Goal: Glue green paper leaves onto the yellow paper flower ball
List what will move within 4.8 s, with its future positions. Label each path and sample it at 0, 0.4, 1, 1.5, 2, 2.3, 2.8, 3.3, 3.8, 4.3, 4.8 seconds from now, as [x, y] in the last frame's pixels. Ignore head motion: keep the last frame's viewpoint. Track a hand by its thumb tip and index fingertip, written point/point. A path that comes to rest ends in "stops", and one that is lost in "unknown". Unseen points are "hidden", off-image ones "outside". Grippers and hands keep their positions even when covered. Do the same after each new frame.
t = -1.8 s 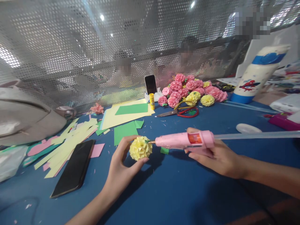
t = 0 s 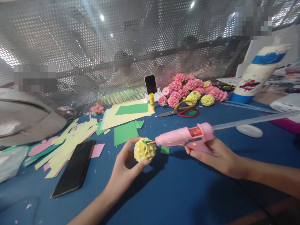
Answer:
yellow paper flower ball with green leaves: [145, 151] [145, 152] [143, 151] [145, 157] [146, 157] [146, 157] [145, 158] [146, 156] [147, 156] [142, 154] [146, 157]
pink hot glue gun: [190, 137] [190, 136] [190, 128] [188, 133] [188, 133] [187, 132] [187, 132] [188, 132] [187, 132] [188, 129] [188, 132]
left hand: [150, 158]/[144, 141] [148, 160]/[145, 141] [135, 147]/[150, 142] [139, 146]/[158, 152] [139, 146]/[158, 149] [139, 146]/[158, 153] [139, 147]/[157, 153] [138, 147]/[157, 149] [138, 149]/[156, 148] [139, 147]/[153, 150] [141, 150]/[156, 151]
right hand: [188, 152]/[188, 155] [187, 150]/[189, 155] [190, 145]/[188, 150] [188, 149]/[190, 155] [188, 148]/[190, 154] [187, 148]/[191, 154] [187, 148]/[192, 155] [187, 148]/[191, 155] [187, 148]/[192, 155] [187, 145]/[187, 150] [189, 149]/[187, 153]

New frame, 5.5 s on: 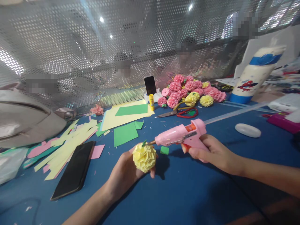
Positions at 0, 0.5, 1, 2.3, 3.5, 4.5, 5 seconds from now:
yellow paper flower ball with green leaves: [144, 157] [145, 157] [140, 152] [129, 143] [134, 143] [135, 144] [139, 148]
pink hot glue gun: [186, 133] [185, 132] [185, 125] [182, 118] hidden [197, 121] [197, 122]
left hand: [140, 150]/[155, 149] [140, 149]/[155, 150] [136, 146]/[148, 146] [122, 140]/[135, 138] [132, 146]/[129, 138] [133, 146]/[131, 138] [143, 155]/[138, 139]
right hand: [185, 149]/[186, 153] [187, 148]/[184, 151] [187, 139]/[184, 146] [187, 132]/[190, 133] unknown

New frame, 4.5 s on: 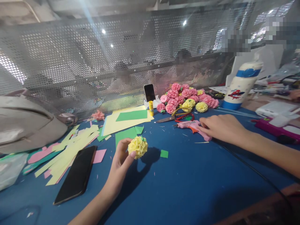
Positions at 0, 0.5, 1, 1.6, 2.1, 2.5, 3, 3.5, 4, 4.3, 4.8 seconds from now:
yellow paper flower ball with green leaves: [138, 147] [142, 150] [149, 158] [152, 160] stops
left hand: [136, 149]/[134, 142] [145, 157]/[140, 142] [152, 167]/[149, 150] [156, 170]/[152, 151] stops
right hand: [196, 126]/[207, 130] [177, 171]/[171, 170] [171, 158]/[170, 153] [167, 157]/[168, 157] stops

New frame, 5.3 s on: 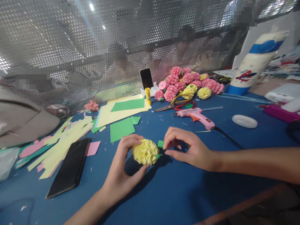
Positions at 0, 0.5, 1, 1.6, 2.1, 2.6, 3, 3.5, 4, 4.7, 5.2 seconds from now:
left hand: [146, 162]/[143, 145] [144, 163]/[142, 149] stops
right hand: [165, 152]/[166, 150] [170, 169]/[163, 162] [169, 168]/[164, 164] [168, 166]/[164, 165] [169, 165]/[164, 164] [169, 163]/[167, 162] [168, 165]/[173, 162] [168, 169]/[183, 163] [168, 176]/[192, 162] [169, 171]/[194, 163] [169, 171]/[190, 168]

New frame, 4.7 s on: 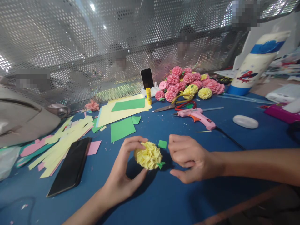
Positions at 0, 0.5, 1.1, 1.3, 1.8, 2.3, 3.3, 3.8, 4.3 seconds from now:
yellow paper flower ball with green leaves: [148, 156] [148, 156] [148, 155] [147, 154] [146, 154] [146, 153] [131, 138] stops
left hand: [145, 164]/[145, 150] [145, 164]/[145, 149] [144, 163]/[143, 149] [143, 164]/[143, 150] [144, 163]/[143, 148] [144, 161]/[142, 147] [135, 145]/[126, 132] [130, 141]/[123, 131] [129, 143]/[125, 132]
right hand: [170, 171]/[195, 163] [170, 170]/[191, 167] [177, 141]/[182, 158] [172, 143]/[179, 156] [166, 153]/[172, 151] [165, 154]/[170, 154] unknown

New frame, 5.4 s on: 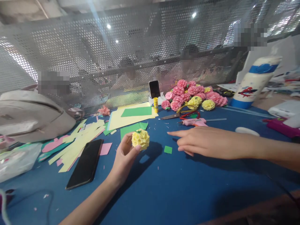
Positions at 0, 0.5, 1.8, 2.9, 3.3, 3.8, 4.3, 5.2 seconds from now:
yellow paper flower ball with green leaves: [141, 139] [148, 148] [144, 143] [144, 143] [144, 143] [144, 142] [144, 142] [148, 134]
left hand: [141, 144]/[139, 136] [148, 155]/[147, 140] [145, 147]/[142, 136] [145, 147]/[142, 136] [144, 147]/[142, 137] [144, 146]/[142, 136] [145, 147]/[143, 136] [149, 144]/[156, 136]
right hand: [180, 149]/[195, 157] [164, 111]/[177, 122] [172, 132]/[180, 144] [179, 142]/[181, 144] [179, 137]/[172, 144] [174, 136]/[175, 144] [171, 127]/[161, 136] [175, 120]/[155, 139]

